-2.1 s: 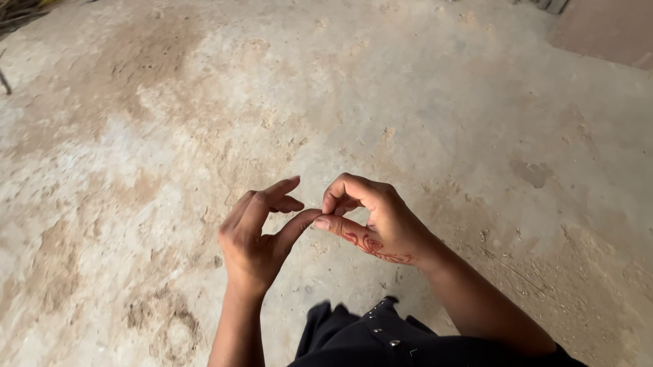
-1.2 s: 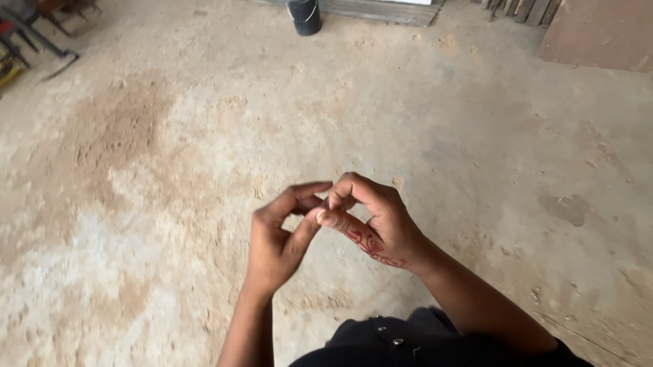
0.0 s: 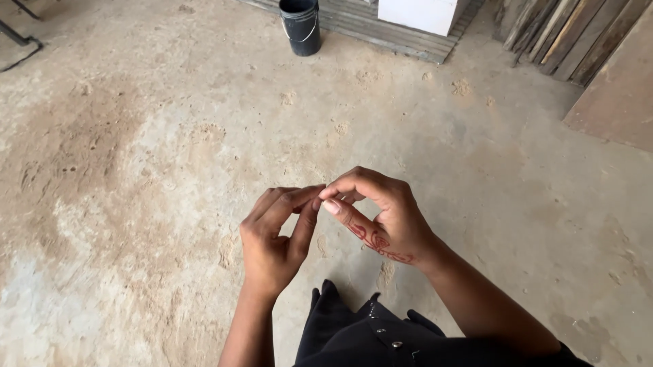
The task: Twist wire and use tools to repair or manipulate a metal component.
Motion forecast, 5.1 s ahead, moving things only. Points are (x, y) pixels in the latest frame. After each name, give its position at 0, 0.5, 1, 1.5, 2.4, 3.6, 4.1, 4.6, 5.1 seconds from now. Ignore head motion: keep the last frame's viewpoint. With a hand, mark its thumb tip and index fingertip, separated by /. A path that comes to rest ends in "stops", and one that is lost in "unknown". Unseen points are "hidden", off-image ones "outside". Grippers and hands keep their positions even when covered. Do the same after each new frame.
left hand: (315, 201)/(318, 188) (297, 64)/(297, 54) (296, 5)/outside outside outside outside outside outside outside
right hand: (327, 205)/(324, 194) (308, 66)/(305, 57) (307, 7)/outside outside outside outside outside outside outside

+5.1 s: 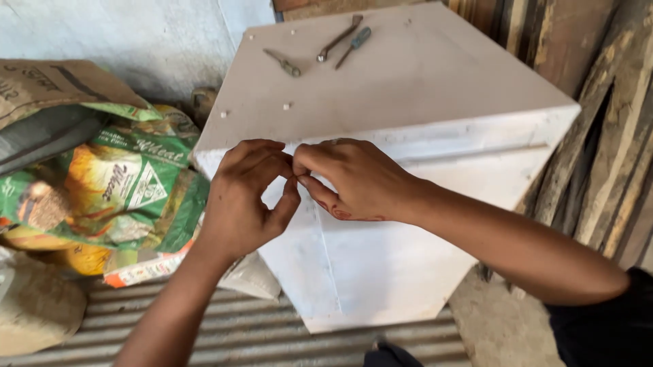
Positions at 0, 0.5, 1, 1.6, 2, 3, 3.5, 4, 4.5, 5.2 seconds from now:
green-handled screwdriver: (283, 62) (283, 62) (283, 62) (284, 67) (283, 54) (275, 62) (253, 57) (250, 63) (305, 155) outside
left hand: (290, 186)/(290, 175) (289, 103)/(291, 95) (277, 90)/(274, 77) (283, 77)/(289, 71) (295, 62)/(297, 56) (283, 68)/(281, 63) (263, 66)/(249, 62) (264, 73)/(241, 72) (320, 167)/(279, 152) outside/(627, 312)
right hand: (313, 185)/(311, 175) (318, 105)/(307, 95) (297, 90)/(289, 73) (300, 80)/(299, 66) (318, 72)/(313, 57) (319, 81)/(311, 62) (298, 83)/(297, 65) (284, 83)/(309, 87) (342, 171)/(374, 181) outside

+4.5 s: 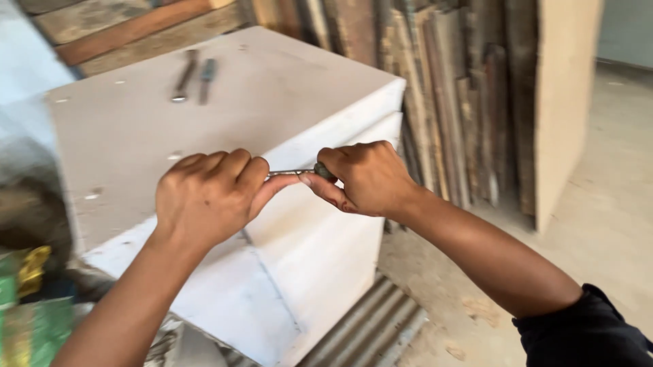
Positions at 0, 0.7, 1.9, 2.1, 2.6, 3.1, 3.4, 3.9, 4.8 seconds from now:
green-handled screwdriver: (284, 173) (575, 174) outside outside outside outside outside outside hidden
left hand: (291, 181)/(244, 185) (589, 182)/(532, 170) outside outside outside outside outside outside unknown
right hand: (307, 178)/(335, 175) (593, 188)/(635, 201) outside outside outside outside outside outside unknown

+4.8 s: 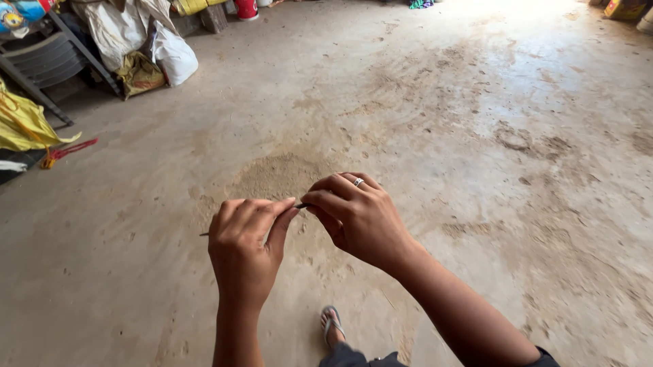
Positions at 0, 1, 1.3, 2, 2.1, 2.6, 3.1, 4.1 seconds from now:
green-handled screwdriver: (282, 211) (326, 27) (339, 8) outside outside outside outside outside
left hand: (295, 210)/(289, 200) (333, 25)/(334, 16) (347, 6)/outside outside outside outside outside outside
right hand: (312, 210)/(308, 201) (341, 29)/(337, 26) (349, 17)/(351, 12) outside outside outside outside outside

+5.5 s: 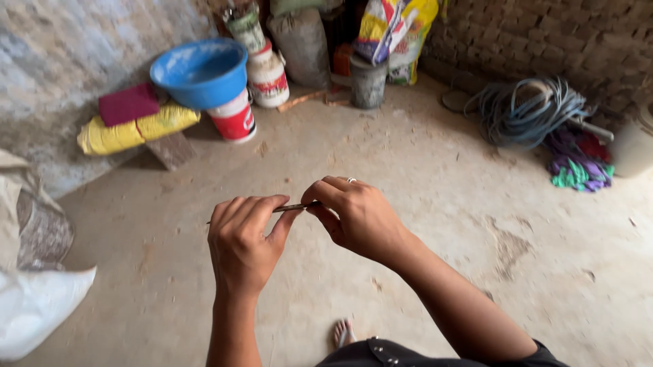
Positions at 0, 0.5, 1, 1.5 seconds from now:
green-handled screwdriver: (285, 209) (300, 105) (335, 26) (313, 12)
left hand: (297, 211)/(282, 202) (306, 108)/(298, 99) (336, 30)/(333, 24) (314, 15)/(310, 15)
right hand: (312, 210)/(311, 203) (319, 109)/(316, 102) (345, 29)/(342, 20) (320, 13)/(319, 7)

